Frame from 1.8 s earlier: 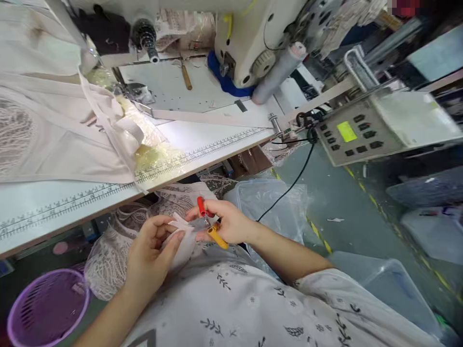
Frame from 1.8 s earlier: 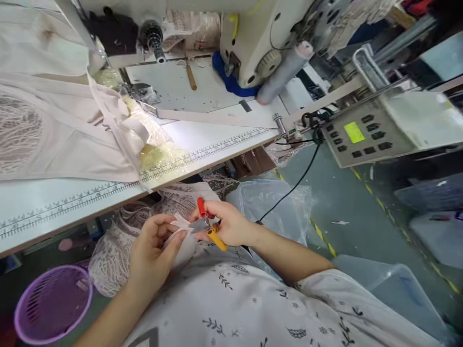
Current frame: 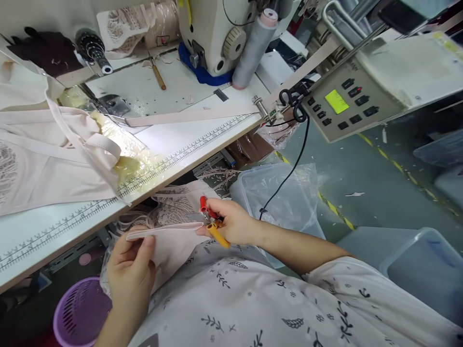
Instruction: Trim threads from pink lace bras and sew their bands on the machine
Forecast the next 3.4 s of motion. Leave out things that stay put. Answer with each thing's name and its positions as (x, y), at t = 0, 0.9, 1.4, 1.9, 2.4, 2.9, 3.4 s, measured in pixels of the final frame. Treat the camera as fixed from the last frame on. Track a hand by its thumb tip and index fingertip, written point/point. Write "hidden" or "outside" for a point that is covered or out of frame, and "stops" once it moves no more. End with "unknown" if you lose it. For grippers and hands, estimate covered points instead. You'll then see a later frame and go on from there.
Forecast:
red and yellow handled scissors: (210, 222) (192, 232) (199, 238) (178, 224) (197, 220) (228, 228) (229, 228)
pink lace bra: (170, 236) (165, 225) (168, 241) (157, 250) (158, 246) (145, 240) (143, 243)
left hand: (150, 234)/(144, 232) (178, 238)/(179, 249) (158, 239)/(157, 253) (160, 228)/(162, 233) (170, 230)/(171, 234) (177, 224)/(178, 235) (179, 227)/(180, 236)
right hand: (197, 235)/(204, 222) (192, 247)/(191, 233) (173, 263)/(190, 237) (179, 246)/(192, 229) (192, 241)/(199, 225) (224, 259)/(234, 228) (223, 249)/(238, 226)

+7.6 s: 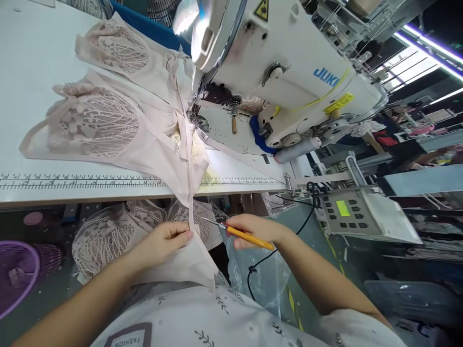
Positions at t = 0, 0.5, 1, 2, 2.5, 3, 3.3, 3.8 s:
red and yellow handled scissors: (237, 231) (224, 224) (225, 246) (228, 241) (231, 246) (248, 247) (247, 247) (234, 243)
pink lace bra: (148, 251) (143, 253) (175, 244) (197, 242) (233, 219) (215, 247) (194, 243) (204, 242)
left hand: (196, 234)/(179, 245) (188, 234)/(178, 249) (190, 231)/(190, 234) (198, 219)/(188, 203) unknown
right hand: (233, 252)/(236, 240) (218, 241)/(234, 226) (207, 258)/(216, 248) (221, 242)/(227, 241) (227, 258)/(235, 248) (232, 253)/(249, 246) (235, 247)/(248, 249) (230, 250)/(243, 247)

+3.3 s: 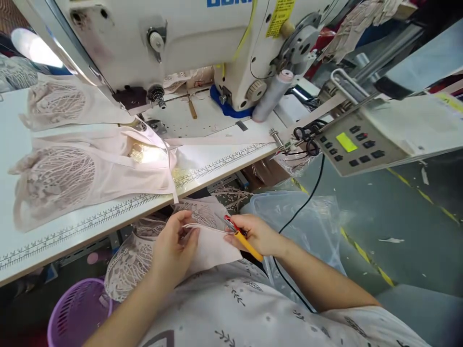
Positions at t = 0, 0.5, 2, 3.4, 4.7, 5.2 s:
red and yellow handled scissors: (239, 235) (223, 236) (241, 246) (237, 232) (154, 151) (172, 189)
pink lace bra: (177, 253) (180, 251) (165, 254) (158, 259) (118, 273) (118, 273)
pink lace bra: (87, 173) (87, 173) (87, 173) (87, 173) (107, 175) (100, 222)
left hand: (196, 227)/(191, 214) (199, 238)/(204, 222) (204, 231)/(200, 237) (203, 249)/(186, 216) (26, 160)/(28, 153) unknown
right hand: (225, 240)/(242, 236) (220, 245)/(233, 237) (231, 276)/(241, 251) (213, 226)/(226, 230) (162, 159)/(164, 155) (145, 212)/(168, 202)

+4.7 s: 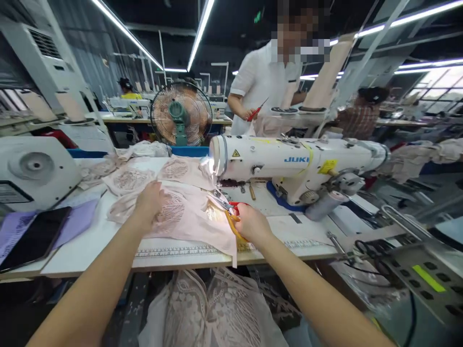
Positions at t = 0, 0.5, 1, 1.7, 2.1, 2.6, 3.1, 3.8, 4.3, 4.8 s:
red and yellow handled scissors: (231, 212) (254, 247) outside (286, 316) (261, 292) (262, 296) (287, 332) (298, 325) (256, 312) (259, 316)
pink lace bra: (181, 214) (173, 249) outside outside outside (208, 339) (212, 329) (215, 333) (208, 339) (202, 334)
right hand: (234, 220)/(237, 217) (235, 256)/(245, 256) outside outside/(284, 334) (254, 324)/(271, 303) (261, 323)/(257, 313) (267, 328)/(279, 327) (271, 321)/(280, 316) (253, 323)/(259, 316) (260, 324)/(262, 316)

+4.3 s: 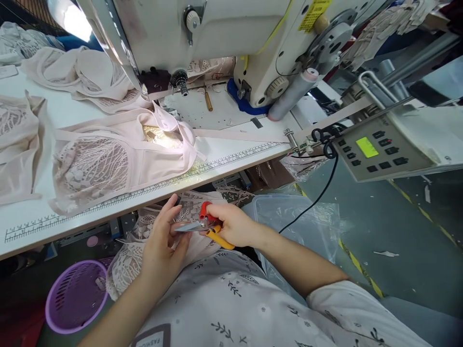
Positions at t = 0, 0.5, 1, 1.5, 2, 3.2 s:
red and yellow handled scissors: (207, 226) (209, 229) (221, 224) (217, 226) (215, 232) (233, 242)
left hand: (186, 231)/(182, 208) (189, 229)/(194, 237) (173, 227)/(177, 240) (161, 246)/(165, 232) (188, 235)/(190, 240) (189, 228)/(185, 241)
right hand: (205, 234)/(209, 229) (211, 233)/(211, 229) (206, 227)/(219, 225) (203, 232)/(208, 227) (198, 248)/(209, 233) (225, 271)/(239, 243)

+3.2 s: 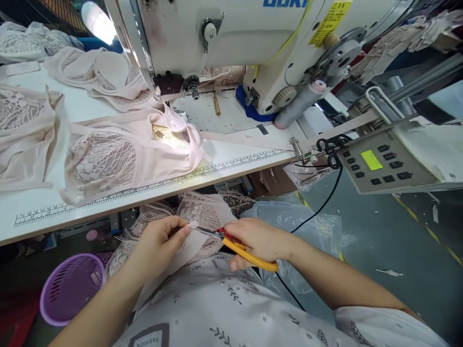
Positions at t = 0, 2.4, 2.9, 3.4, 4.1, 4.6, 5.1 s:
red and yellow handled scissors: (233, 244) (202, 133) (157, 161) (217, 241) (201, 202) (185, 205) (215, 235)
pink lace bra: (166, 255) (183, 208) stops
pink lace bra: (130, 154) (124, 157) (52, 198) (136, 274) (133, 273) (125, 272) (155, 270)
left hand: (191, 227)/(186, 239) (83, 141)/(86, 135) unknown
right hand: (223, 272)/(238, 246) (198, 141)/(208, 138) (140, 179)/(157, 170) (196, 252)/(208, 241) (188, 223)/(214, 207) (175, 230)/(201, 205) (191, 254)/(203, 241)

